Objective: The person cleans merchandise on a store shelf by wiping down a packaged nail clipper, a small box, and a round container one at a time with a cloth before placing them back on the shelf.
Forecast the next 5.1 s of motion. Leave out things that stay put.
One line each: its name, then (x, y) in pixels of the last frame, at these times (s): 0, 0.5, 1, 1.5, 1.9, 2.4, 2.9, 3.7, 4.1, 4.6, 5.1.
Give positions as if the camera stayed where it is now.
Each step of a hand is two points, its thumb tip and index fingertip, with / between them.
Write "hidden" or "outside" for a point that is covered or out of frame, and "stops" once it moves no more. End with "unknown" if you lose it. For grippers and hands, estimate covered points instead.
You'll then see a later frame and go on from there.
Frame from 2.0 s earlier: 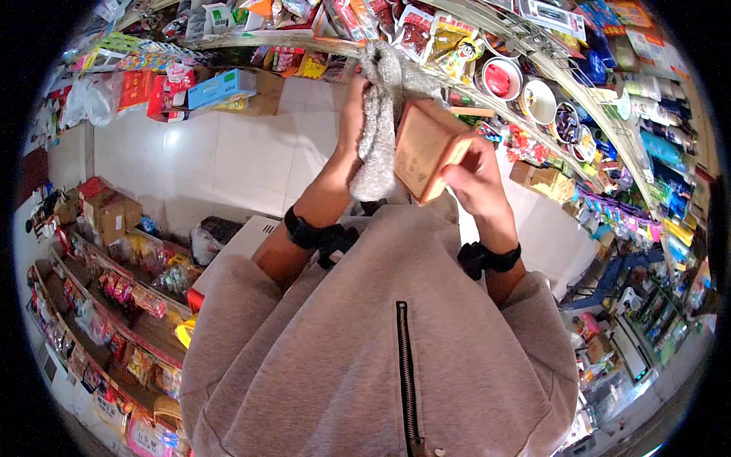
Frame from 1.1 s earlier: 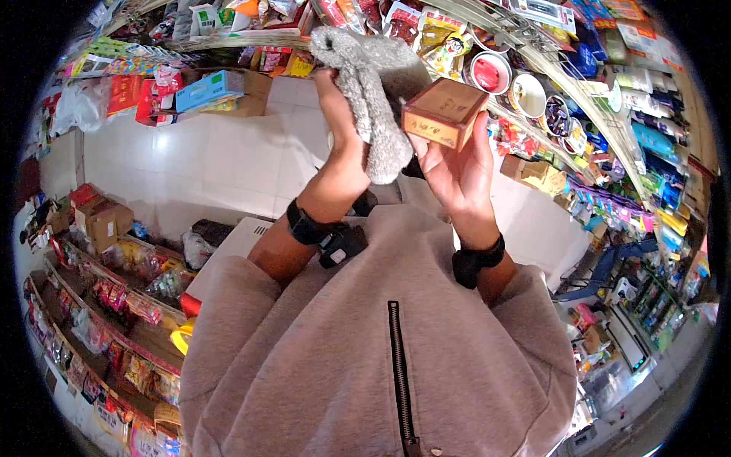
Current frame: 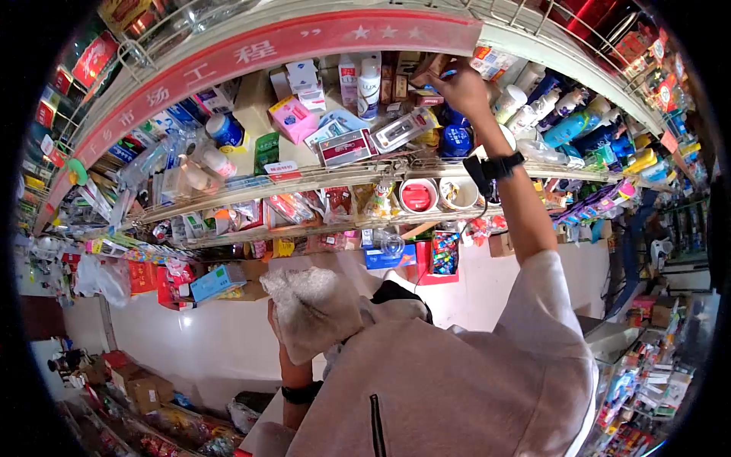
gray cleaning cloth: (313, 308) (315, 311) (307, 316) (305, 319) (305, 321) stops
small brown and gold box: (429, 71) hidden hidden hidden hidden (401, 68) (409, 68) (403, 66) (394, 64) (414, 71) (414, 71)
left hand: (274, 278)/(292, 264) (289, 290)/(287, 275) (288, 304)/(282, 289) (286, 322)/(281, 308) (282, 284)/(281, 269) (281, 323)/(279, 309) unknown
right hand: (430, 78)/(447, 62) (405, 58)/(422, 48) (403, 59)/(434, 44) (411, 63)/(418, 62) (411, 67)/(414, 67) (393, 70)/(405, 68) (406, 64)/(412, 54) (407, 77)/(414, 72) (389, 84)/(396, 74) (412, 78)/(424, 70) (419, 102)/(441, 79)

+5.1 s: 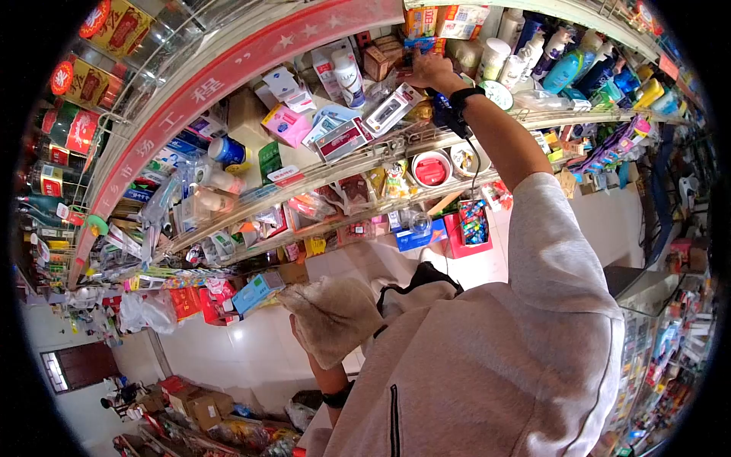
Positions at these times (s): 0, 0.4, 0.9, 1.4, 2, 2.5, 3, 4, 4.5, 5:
gray cleaning cloth: (331, 318) (330, 314) (332, 276) (300, 296) (295, 325) (287, 330) (285, 341) (278, 332) (277, 340) (271, 346)
small red box with yellow label: (407, 72) (420, 55) (381, 230) (311, 309) (294, 329) (317, 331) (298, 346) (298, 352) (283, 327) (289, 337)
left hand: (304, 316)/(304, 303) (301, 294)/(296, 279) (308, 289)/(301, 264) (282, 279)/(295, 274) (266, 307)/(281, 302) (259, 311)/(270, 306) (263, 323)/(279, 325) (257, 314)/(273, 305) (253, 318)/(269, 310) (269, 347)/(263, 314)
right hand: (402, 78)/(419, 49) (409, 61)/(424, 38) (404, 213)/(378, 173) (302, 313)/(309, 277) (294, 332)/(295, 302) (324, 319)/(309, 301) (299, 366)/(292, 346) (300, 367)/(285, 352) (283, 341)/(280, 315) (301, 343)/(288, 303)

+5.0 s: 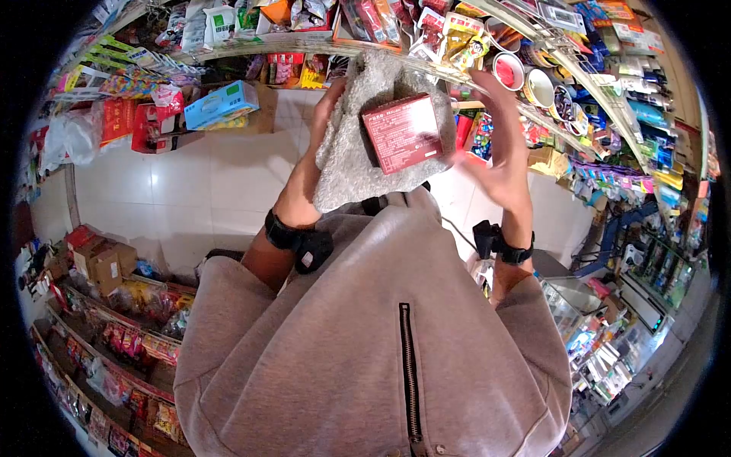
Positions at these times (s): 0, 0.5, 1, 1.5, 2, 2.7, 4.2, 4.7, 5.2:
gray cleaning cloth: (360, 137) (362, 125) (363, 125) (349, 140) (354, 134) (371, 147) (368, 127) (357, 128) (355, 122)
small red box with yellow label: (403, 134) (400, 156) (417, 127) (399, 145) (396, 162) (410, 128) (450, 153) (400, 108) (398, 116)
left hand: (379, 135)/(363, 79) (343, 70)/(387, 83) (346, 74)/(388, 80) (364, 139)/(357, 85) (369, 139)/(357, 91) (355, 93)/(404, 96) (331, 80)/(362, 76) (318, 88)/(355, 91) (313, 85)/(361, 89)
right hand: (448, 149)/(472, 79) (409, 177)/(402, 118) (402, 170)/(422, 105) (415, 187)/(424, 114) (405, 190)/(411, 126) (406, 167)/(435, 127) (506, 160)/(449, 101) (437, 110)/(415, 101) (431, 102)/(391, 116)

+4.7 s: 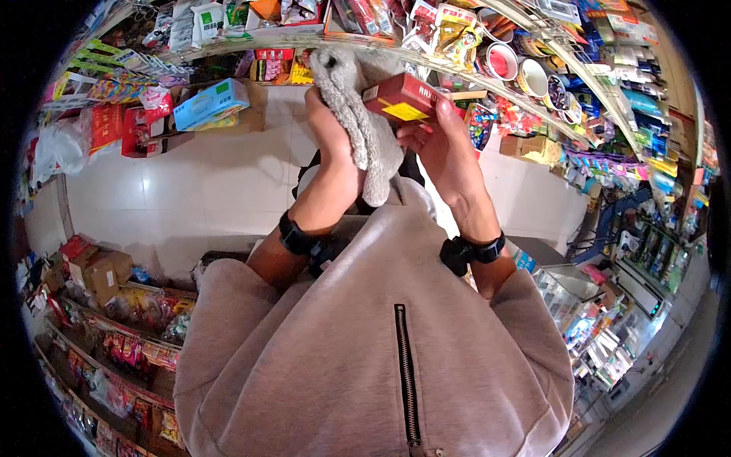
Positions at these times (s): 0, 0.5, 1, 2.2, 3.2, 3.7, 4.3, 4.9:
gray cleaning cloth: (359, 120) (356, 114) (342, 101) (371, 119) (381, 117) (456, 116) (451, 184) (421, 248)
small red box with yellow label: (402, 98) (400, 107) (411, 101) (427, 103) (633, 38) outside stops
left hand: (317, 79)/(356, 82) (311, 76)/(361, 79) (297, 64)/(328, 55) (338, 81)/(370, 77) (340, 70)/(371, 64) (419, 68)/(435, 67) (431, 166)/(443, 161) (385, 254)/(407, 238)
right hand: (443, 100)/(418, 91) (435, 92)/(393, 107) (427, 120)/(410, 105) (439, 132)/(415, 98) (641, 53)/(646, 46) (585, 4)/outside (514, 89)/(514, 66) (492, 172)/(495, 143)

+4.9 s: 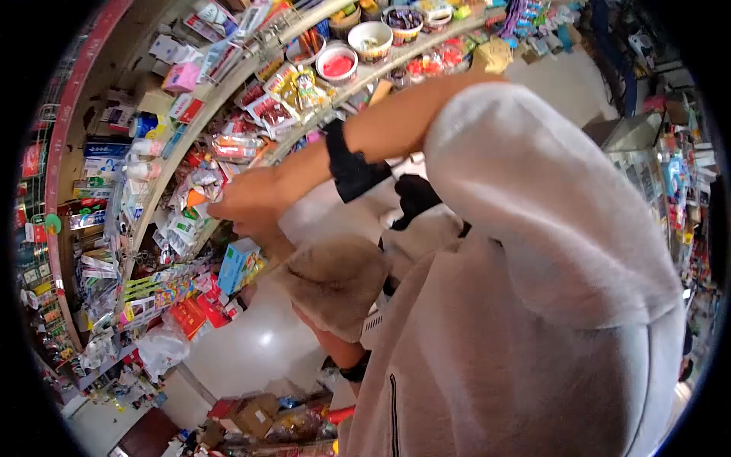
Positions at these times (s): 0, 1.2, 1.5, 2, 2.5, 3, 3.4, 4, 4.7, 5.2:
gray cleaning cloth: (335, 283) (318, 127) (304, 120) (282, 115) (279, 87) (269, 56) (266, 70) (296, 71) (286, 62) (282, 44)
round blue cream jar: outside outside outside outside outside (276, 22) (290, 33) (293, 39) (334, 20) (329, 24)
left hand: (295, 308)/(311, 286) (308, 116)/(286, 122) (278, 106)/(274, 114) (242, 111)/(252, 109) (235, 108)/(256, 89) (226, 59)/(239, 43) (230, 76)/(232, 71) (249, 66)/(267, 46) (231, 71)/(242, 57) (234, 51)/(252, 35)
right hand: (246, 227)/(233, 212) outside outside outside outside (294, 30)/(265, 1) (312, 35)/(273, 12) (310, 48)/(283, 17) outside/(311, 17) (339, 4)/(310, 14)

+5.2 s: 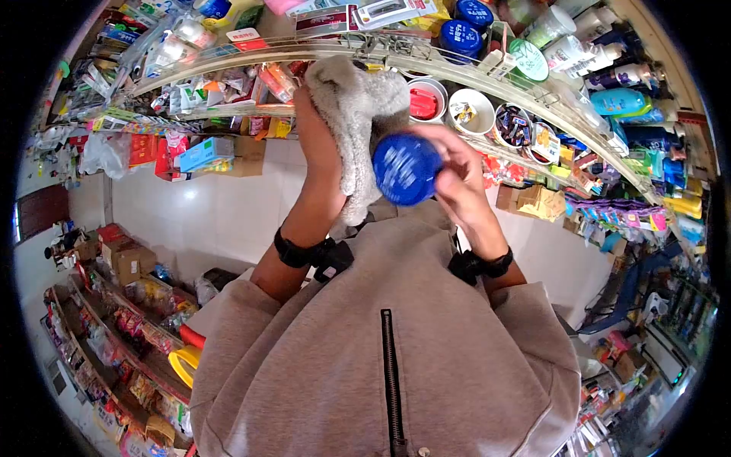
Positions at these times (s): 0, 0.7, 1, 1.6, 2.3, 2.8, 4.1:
gray cleaning cloth: (352, 126) (359, 136) (356, 132) (358, 129) (366, 137) (357, 144) (367, 144)
round blue cream jar: (407, 169) (413, 151) (405, 134) (407, 130) (413, 145) (407, 153) (409, 141)
left hand: (301, 85)/(342, 73) (303, 106)/(344, 87) (299, 107)/(339, 86) (300, 102)/(339, 81) (309, 110)/(344, 87) (303, 118)/(336, 98) (322, 94)/(359, 86)
right hand: (431, 182)/(410, 127) (442, 166)/(412, 119) (411, 176)/(429, 106) (416, 159)/(429, 99) (429, 177)/(420, 109) (436, 152)/(424, 124) (409, 179)/(424, 106)

